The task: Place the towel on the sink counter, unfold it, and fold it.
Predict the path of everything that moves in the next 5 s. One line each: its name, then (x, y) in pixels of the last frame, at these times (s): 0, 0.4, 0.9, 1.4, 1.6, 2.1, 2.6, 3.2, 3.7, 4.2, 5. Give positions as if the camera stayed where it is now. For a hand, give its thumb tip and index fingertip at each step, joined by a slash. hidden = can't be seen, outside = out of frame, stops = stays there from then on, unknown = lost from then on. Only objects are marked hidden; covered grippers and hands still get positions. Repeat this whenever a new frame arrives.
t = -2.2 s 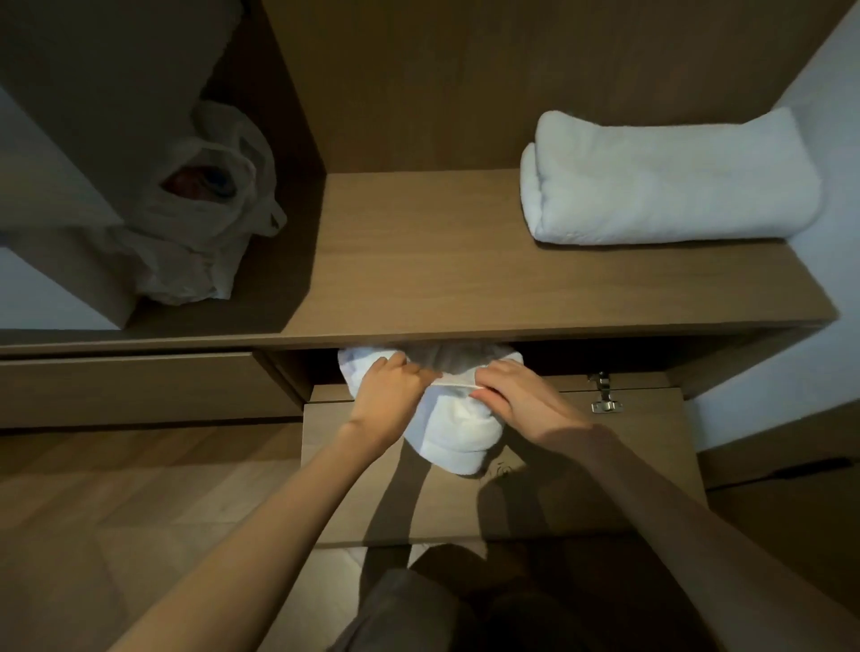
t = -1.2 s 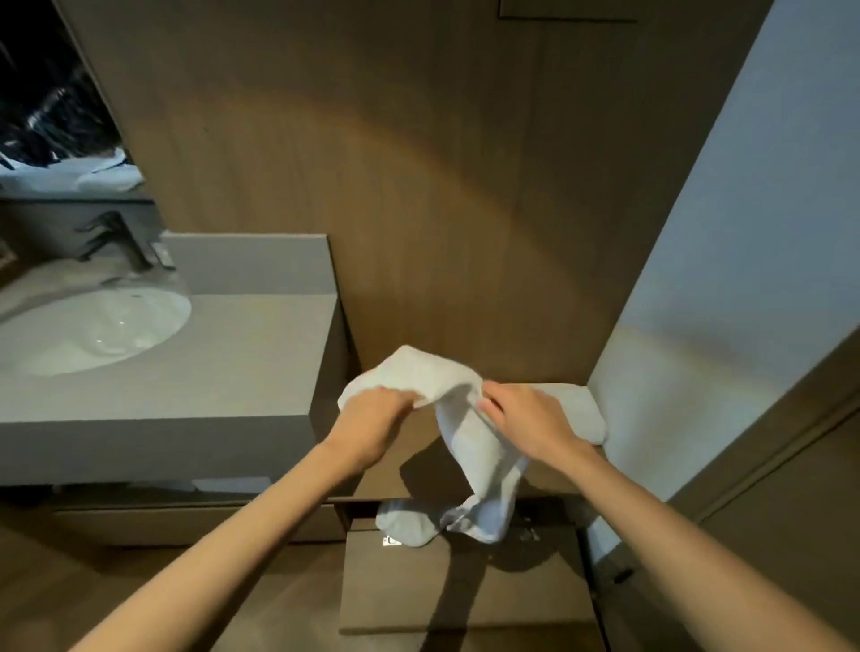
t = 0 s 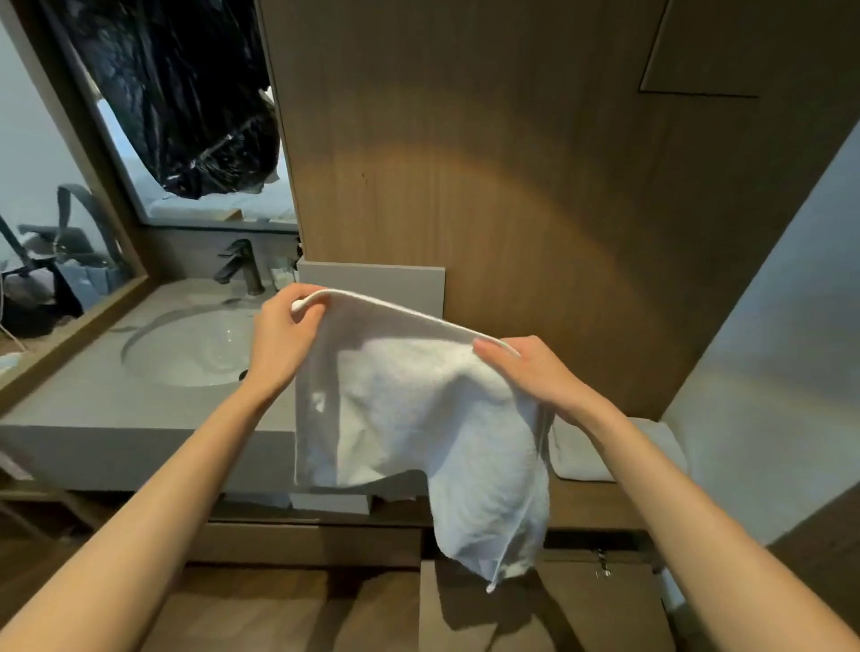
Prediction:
white towel: (423, 417) (335, 401) (351, 382) (357, 352) (358, 371) (365, 407) (361, 407) (349, 384) (352, 379) (357, 382) (444, 360)
left hand: (315, 300)/(333, 295) (252, 254)/(271, 252) (210, 251)/(223, 248) (282, 239)/(288, 237) (311, 281)/(315, 278) (357, 370)/(359, 372) (359, 368)/(358, 371) (361, 331)/(359, 341) (367, 336)/(368, 341) (369, 344)/(379, 333) (452, 325)/(458, 314)
right hand: (474, 342)/(489, 378) (415, 368)/(439, 376) (451, 357)/(448, 366) (384, 257)/(376, 265) (364, 301)/(365, 295) (425, 403)/(414, 387) (420, 379)/(417, 380) (370, 327)/(370, 339) (374, 323)/(372, 333) (376, 330)/(377, 332) (471, 276)/(463, 272)

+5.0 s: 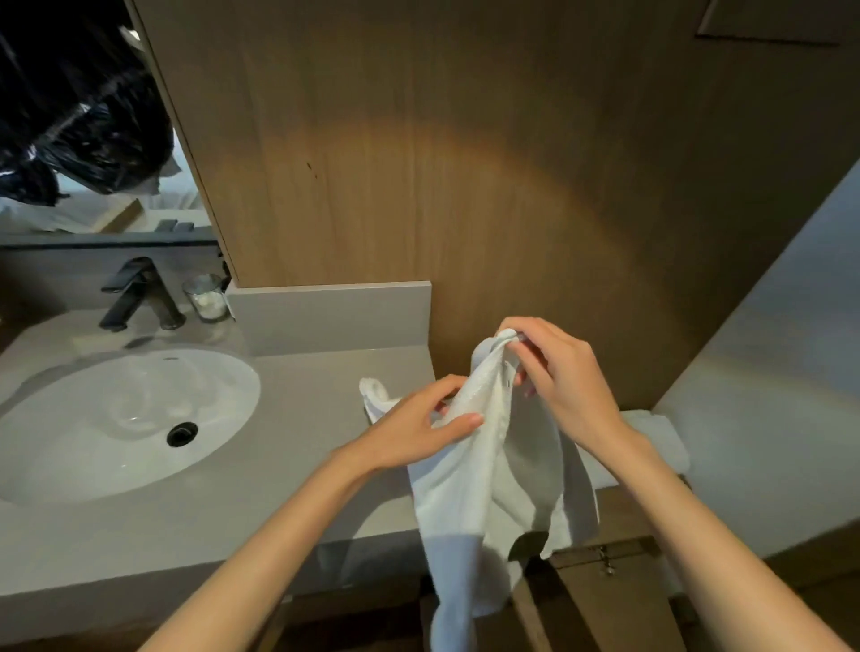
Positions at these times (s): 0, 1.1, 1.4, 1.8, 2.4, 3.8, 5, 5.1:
white towel: (484, 477) outside outside (322, 616) (341, 475) (344, 449) (335, 449) (334, 452)
left hand: (486, 414)/(487, 390) (263, 606)/(248, 626) outside (153, 528)/(139, 544) (222, 379)/(220, 377) (334, 429)/(342, 421) (336, 489)/(343, 448) (336, 488)/(343, 448)
right hand: (511, 341)/(495, 332) (642, 619)/(633, 636) (540, 616)/(532, 615) (488, 500)/(483, 492) (443, 363)/(437, 359) (439, 404)/(432, 390) (358, 501)/(387, 478) (348, 510)/(382, 491)

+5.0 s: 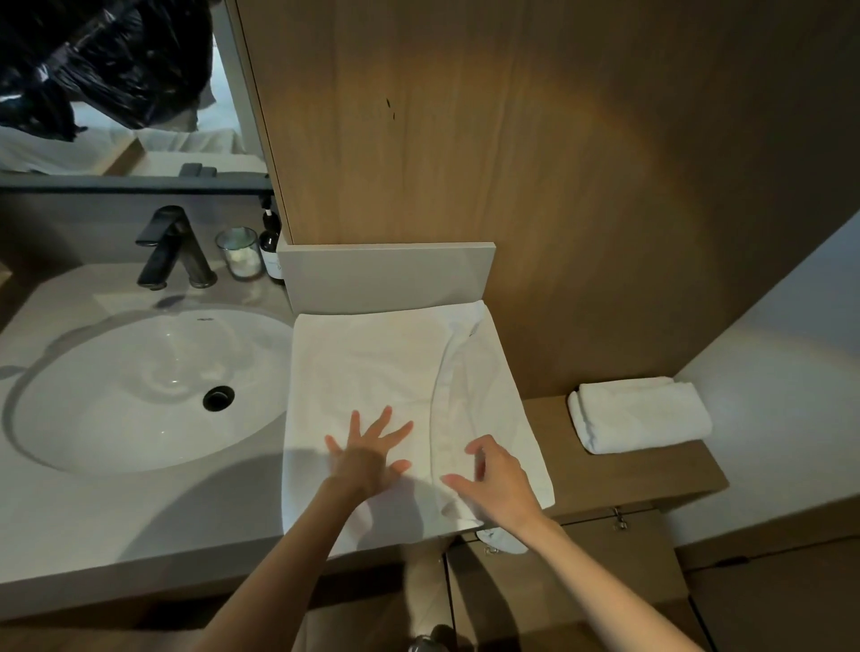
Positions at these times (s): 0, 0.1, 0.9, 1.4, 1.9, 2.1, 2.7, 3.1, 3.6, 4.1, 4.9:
left hand: (406, 459)/(409, 417) (406, 458)/(408, 417) (407, 458)/(406, 418) (352, 483)/(330, 450) (349, 486)/(331, 443) (351, 486)/(330, 446) (350, 484)/(332, 443) (321, 444)/(320, 406) (340, 431)/(331, 399) (346, 405)/(337, 376) (366, 384)/(360, 352)
right hand: (441, 473)/(465, 449) (433, 483)/(461, 462) (545, 500)/(562, 493) (386, 472)/(375, 437) (459, 452)/(461, 415) (427, 439)/(428, 408) (480, 457)/(485, 418) (378, 443)/(363, 413) (403, 403)/(397, 380) (418, 381)/(412, 358) (452, 340)/(452, 319)

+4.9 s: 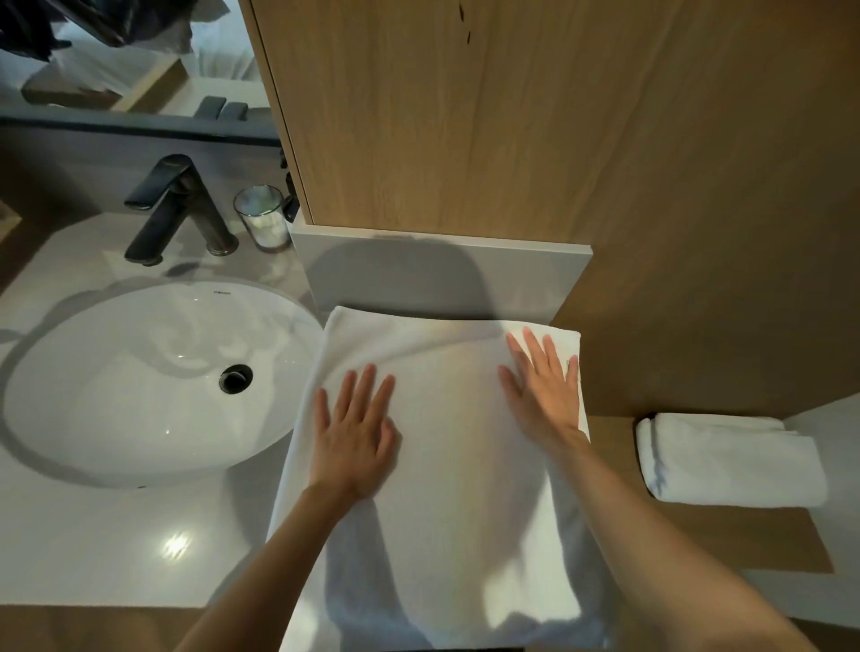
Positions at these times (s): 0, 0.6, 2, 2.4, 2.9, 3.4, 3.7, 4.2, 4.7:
white towel: (446, 470) (445, 468) (439, 467) (440, 473) (436, 483) (440, 485) (438, 483) (435, 499) (432, 512)
left hand: (388, 418)/(387, 371) (472, 378)/(473, 342) (397, 359)/(381, 325) (422, 433)/(417, 385) (337, 516)/(332, 453) (312, 643)/(344, 577) (284, 632)/(341, 576) outside/(299, 605) (245, 559)/(256, 578)
right hand: (507, 366)/(511, 335) (494, 384)/(502, 359) (516, 360)/(537, 331) (445, 446)/(447, 421) (540, 507)/(550, 460) outside/(509, 573) (590, 651)/(523, 562) outside/(542, 586) (616, 596)/(614, 595)

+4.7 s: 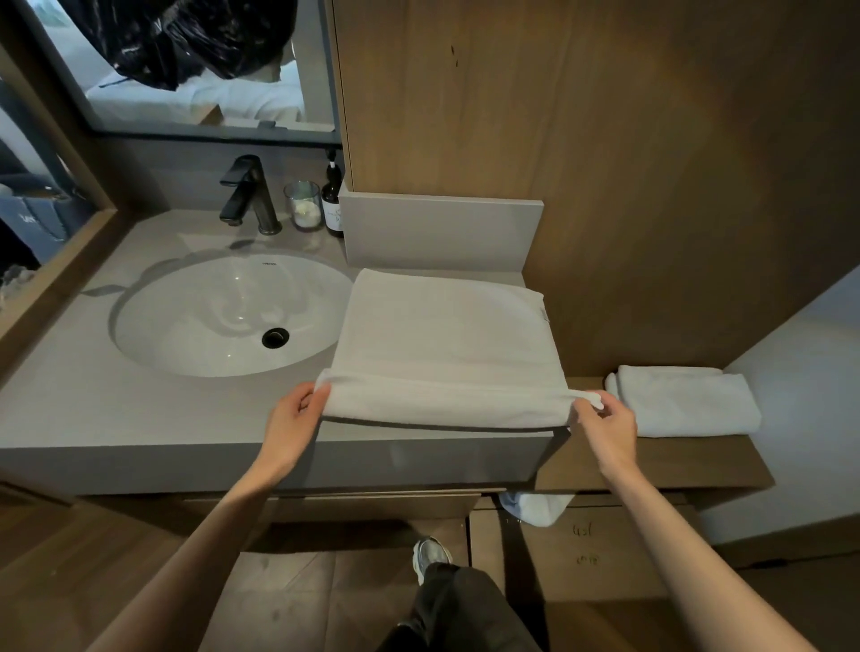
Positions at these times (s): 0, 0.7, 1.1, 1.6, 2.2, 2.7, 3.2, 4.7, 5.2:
white towel: (450, 352) (449, 340) (450, 339) (451, 342) (452, 342) (454, 336) (452, 335) (451, 347) (453, 382)
left hand: (328, 386)/(334, 402) (338, 347)/(336, 358) (338, 348)/(333, 358) (446, 373)/(438, 346) (350, 373)/(343, 349) (347, 348)/(342, 351) (348, 335)/(341, 340) (404, 394)/(390, 350) (349, 449)/(388, 407)
right hand: (575, 403)/(573, 401) (559, 363)/(561, 367) (554, 365)/(565, 356) (451, 395)/(453, 363) (542, 383)/(561, 353) (562, 357)/(565, 359) (554, 351)/(558, 358) (497, 403)/(506, 354) (541, 451)/(514, 395)

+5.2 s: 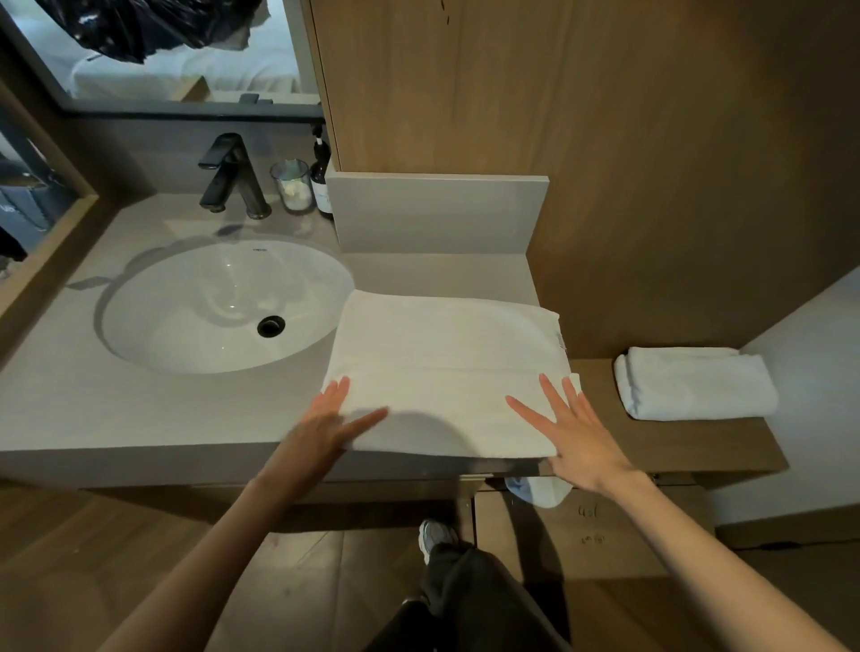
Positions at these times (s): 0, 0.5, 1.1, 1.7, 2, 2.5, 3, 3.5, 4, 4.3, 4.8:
white towel: (450, 376) (451, 349) (456, 338) (457, 338) (456, 340) (455, 348) (456, 347) (453, 348) (460, 352) (459, 351) (471, 306)
left hand: (343, 448)/(382, 404) (331, 344)/(319, 365) (351, 296)/(343, 314) (355, 295)/(348, 317) (351, 304)/(345, 323) (345, 318)/(336, 303) (444, 333)/(439, 305) (391, 337)/(376, 308) (374, 341)/(365, 317) (366, 335)/(360, 311) (378, 244)/(388, 221)
right hand: (543, 447)/(514, 391) (565, 356)/(572, 351) (558, 317)/(567, 323) (565, 322)/(574, 326) (563, 325)/(576, 327) (555, 350)/(562, 320) (467, 342)/(464, 315) (506, 347)/(516, 313) (440, 325)/(442, 305) (433, 329)/(440, 321) (474, 271)/(472, 272)

